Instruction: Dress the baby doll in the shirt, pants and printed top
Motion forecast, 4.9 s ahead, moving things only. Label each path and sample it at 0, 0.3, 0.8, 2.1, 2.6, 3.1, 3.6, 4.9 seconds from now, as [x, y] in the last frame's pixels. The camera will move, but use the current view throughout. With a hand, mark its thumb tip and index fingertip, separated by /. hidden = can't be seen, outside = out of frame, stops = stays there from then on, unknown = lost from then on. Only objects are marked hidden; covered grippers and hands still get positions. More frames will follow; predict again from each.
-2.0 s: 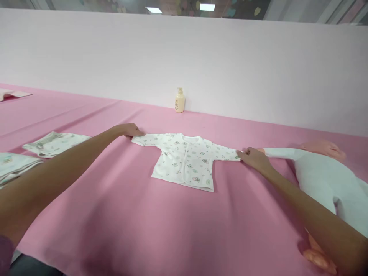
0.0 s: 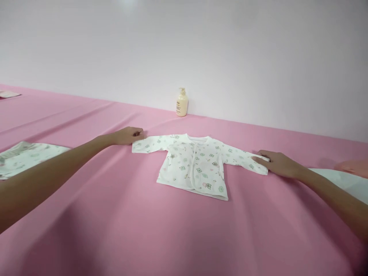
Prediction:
left hand: [147, 137]/[138, 140] [148, 127]/[143, 128] [160, 142]/[161, 135] [190, 193]/[182, 186] [150, 156]/[147, 159] [139, 160]/[133, 158] [141, 161]/[137, 160] [146, 155]/[148, 152]
right hand: [252, 156]/[253, 158] [249, 154]/[247, 150] [228, 163]/[227, 151] [250, 184]/[258, 187] [259, 198]/[271, 205] [205, 169]/[208, 161] [176, 142]/[177, 138] [227, 166]/[232, 162]

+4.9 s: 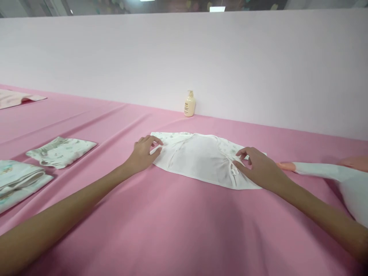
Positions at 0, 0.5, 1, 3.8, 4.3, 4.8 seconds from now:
white printed baby shirt: [200, 159] [207, 162] [210, 162] [203, 159] stops
left hand: [162, 148]/[163, 146] [212, 145]/[219, 141] [226, 140]/[223, 139] outside outside outside
right hand: [233, 160]/[237, 157] [257, 177]/[260, 181] [260, 178]/[262, 178] unknown

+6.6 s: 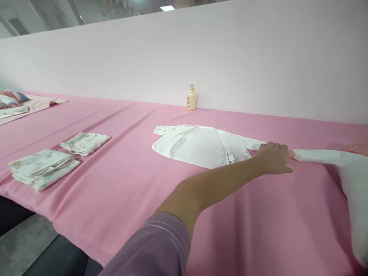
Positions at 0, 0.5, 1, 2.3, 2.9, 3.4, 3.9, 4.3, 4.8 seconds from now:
white printed baby shirt: [201, 146] [201, 146] [201, 146] [201, 146] [201, 146] [178, 149] [186, 150] [191, 149] [189, 147]
baby doll: [357, 188] [366, 196] [281, 166] [203, 144] [200, 144] [198, 145] [210, 146] [219, 147] [216, 147]
left hand: [293, 168]/[284, 155] [292, 152]/[287, 149] [219, 133]/[222, 126] [168, 126]/[170, 120] [170, 120]/[173, 115] [189, 134]/[183, 133] [186, 133]/[183, 132] [183, 131]/[181, 131] [179, 130]/[178, 127]

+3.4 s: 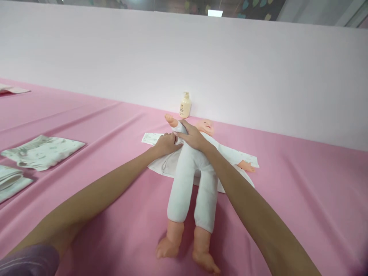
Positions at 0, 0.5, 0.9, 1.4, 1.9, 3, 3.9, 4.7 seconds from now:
white printed baby shirt: [170, 162] [179, 163] [185, 162] [183, 160] [177, 159] [180, 159] [215, 173] [213, 172]
baby doll: [195, 161] [207, 163] [216, 165] [212, 164] [209, 160] [213, 158] [193, 153] [182, 153]
left hand: [183, 145]/[176, 144] [179, 143]/[175, 142] [177, 141]/[174, 140] [171, 139]/[171, 136] [172, 134]/[170, 135] [174, 134]/[172, 133] [177, 130]/[174, 130] [176, 128]/[175, 129]

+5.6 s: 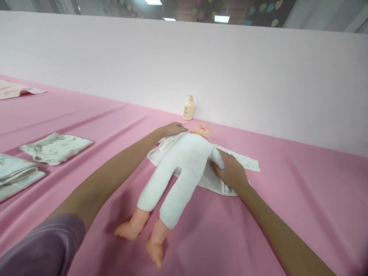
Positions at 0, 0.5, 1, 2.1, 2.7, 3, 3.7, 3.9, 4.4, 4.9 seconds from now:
white printed baby shirt: [212, 178] [210, 177] [213, 174] [211, 174] [211, 172] [210, 172] [209, 173] [207, 173] [212, 172] [216, 171]
baby doll: [189, 156] [187, 156] [187, 156] [182, 164] [179, 157] [179, 155] [179, 154] [179, 154] [185, 157] [189, 159]
left hand: [188, 130]/[183, 132] [183, 128]/[179, 129] [154, 139]/[157, 139] [244, 150]/[234, 143] [222, 152]/[227, 148] [221, 157]/[221, 154] [225, 159]/[221, 157] [224, 160]/[217, 154] [218, 153]/[217, 140] [214, 152]/[214, 139]
right hand: [213, 161]/[214, 150] [213, 162]/[215, 151] [225, 165]/[228, 160] [219, 162]/[224, 160] [234, 158]/[237, 160] [234, 158]/[237, 160] [230, 158]/[234, 159] [230, 158]/[232, 160] [224, 155]/[225, 156] [223, 155]/[225, 158]

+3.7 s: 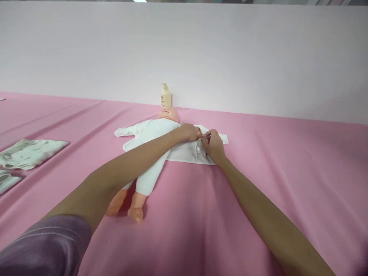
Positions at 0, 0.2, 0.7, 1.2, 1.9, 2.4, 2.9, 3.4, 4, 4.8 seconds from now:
white printed baby shirt: [187, 153] [184, 153] [188, 151] [191, 150] [199, 146] [197, 140] [196, 141] [193, 138] [192, 142] [194, 139]
baby doll: [154, 140] [154, 139] [162, 142] [165, 142] [174, 144] [174, 142] [173, 141] [167, 143] stops
left hand: [199, 138]/[197, 137] [197, 139]/[193, 135] [193, 134]/[192, 123] [189, 134]/[189, 122] [193, 122]/[190, 126] [187, 120]/[192, 123] [172, 124]/[174, 123] [154, 159]/[157, 157] [146, 159]/[148, 161] [155, 158]/[152, 165]
right hand: [203, 137]/[206, 137] [203, 137]/[205, 138] [197, 134]/[198, 135] [196, 135]/[198, 137] [200, 132]/[202, 135] [198, 153]/[203, 155] [202, 166]/[207, 165] [200, 164]/[193, 160] [207, 159]/[207, 161] [191, 165]/[187, 163]

